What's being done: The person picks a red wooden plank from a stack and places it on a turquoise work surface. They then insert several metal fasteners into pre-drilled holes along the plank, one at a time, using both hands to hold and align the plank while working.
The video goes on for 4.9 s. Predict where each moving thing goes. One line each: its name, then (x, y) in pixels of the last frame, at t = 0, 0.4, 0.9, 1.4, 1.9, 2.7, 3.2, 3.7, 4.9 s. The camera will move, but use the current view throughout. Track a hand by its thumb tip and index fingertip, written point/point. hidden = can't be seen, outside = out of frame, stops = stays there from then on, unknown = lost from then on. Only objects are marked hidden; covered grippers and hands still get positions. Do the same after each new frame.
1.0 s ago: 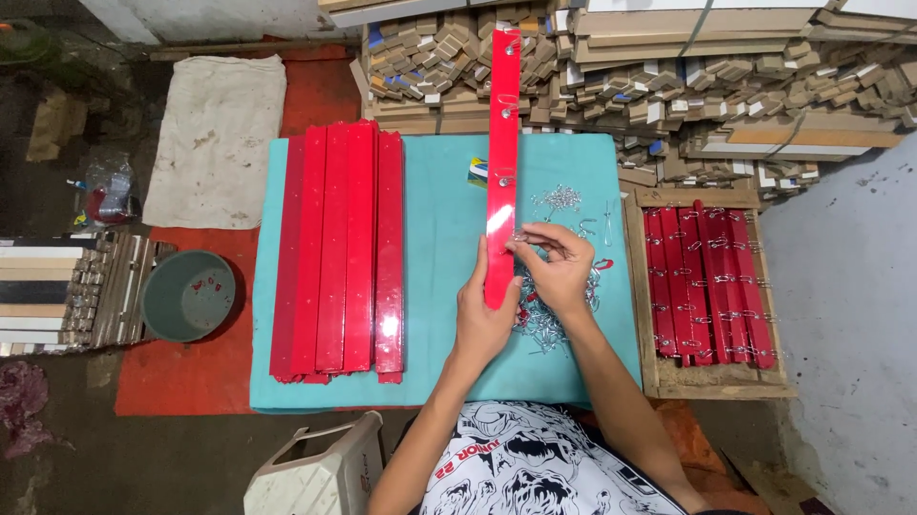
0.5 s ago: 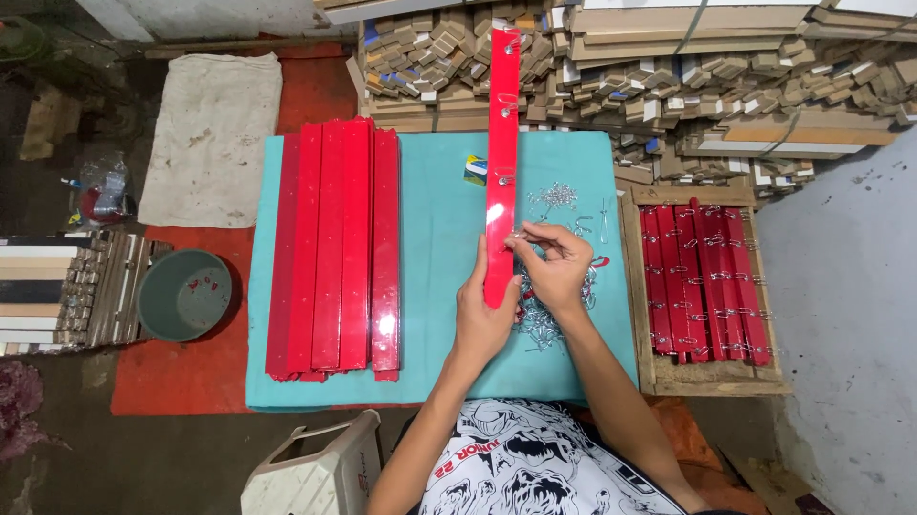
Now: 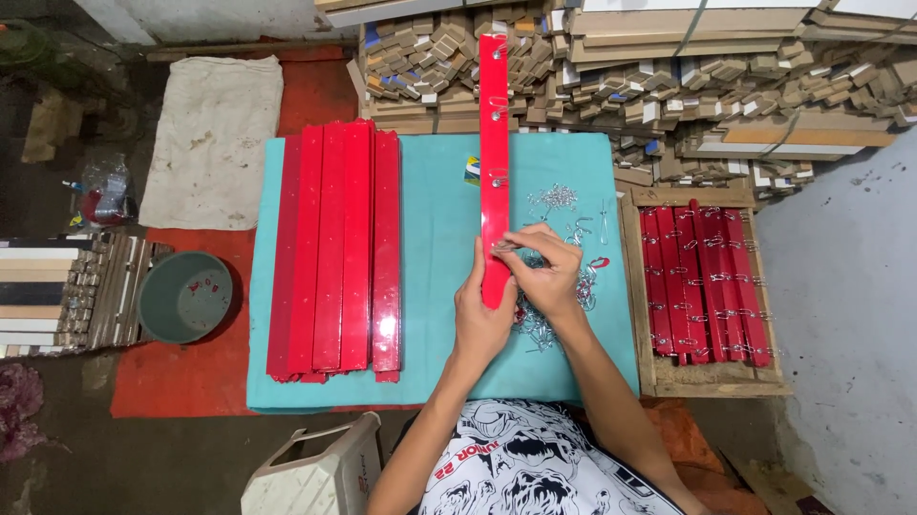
red wooden plank with metal hooks: (494, 172) (486, 177) (482, 178) (482, 175) (476, 176) (483, 167) (486, 161) (493, 166) (474, 158)
small metal fastener: (500, 248) (492, 249) (487, 247) (484, 247) (478, 246) (482, 245) (486, 230) (486, 232) (473, 230)
left hand: (513, 283)/(478, 239) (509, 285)/(472, 243) (502, 283)/(467, 240) (500, 281)/(467, 235) (496, 279)/(461, 236) (507, 283)/(466, 234) (507, 285)/(466, 233) (507, 282)/(470, 234) (492, 276)/(456, 232)
right hand: (496, 247)/(503, 236) (490, 248)/(496, 245) (483, 248)/(490, 247) (479, 250)/(483, 248) (474, 250)/(478, 246) (487, 218)/(487, 204) (489, 199)/(487, 186) (498, 210)/(496, 195) (548, 225)/(548, 223)

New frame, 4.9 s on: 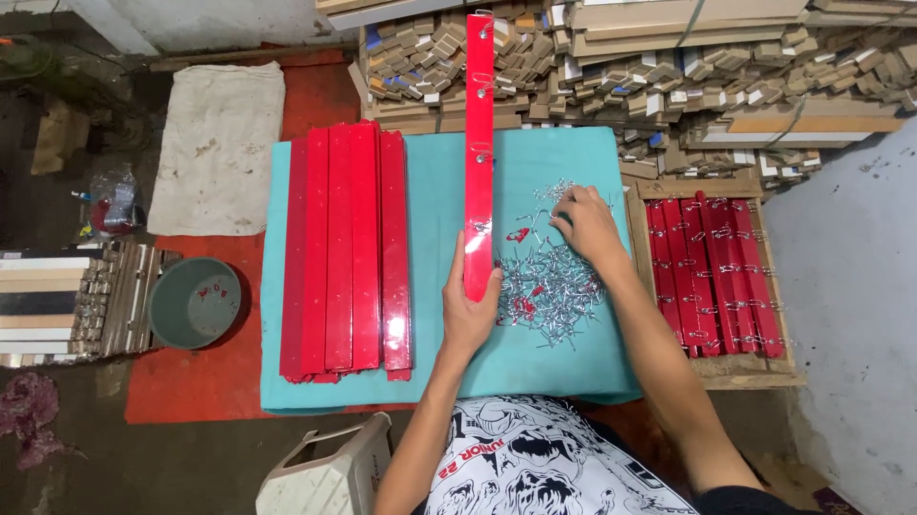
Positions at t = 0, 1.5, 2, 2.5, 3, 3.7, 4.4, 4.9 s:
red wooden plank with metal hooks: (479, 156) (503, 140) (496, 139) (477, 144) (484, 140) (454, 151) (443, 169) (472, 220)
small metal fastener: (480, 227) (502, 209) (497, 209) (481, 211) (485, 210) (462, 217) (451, 233) (449, 287)
small metal fastener: hidden (511, 252) (499, 263) (487, 265) (484, 269) (465, 276) (458, 293) (430, 349)
left hand: (500, 272)/(462, 229) (530, 269)/(484, 216) (518, 272)/(479, 215) (501, 278)/(462, 222) (493, 281)/(462, 222) (494, 280)/(446, 230) (485, 288)/(438, 243) (454, 353)/(425, 286)
right hand: (553, 221)/(553, 219) (505, 259)/(510, 245) (497, 265)/(495, 267) (488, 267)/(491, 269) (485, 271)/(490, 275) (468, 280)/(468, 279) (488, 210)/(483, 212) (524, 97)/(513, 94)

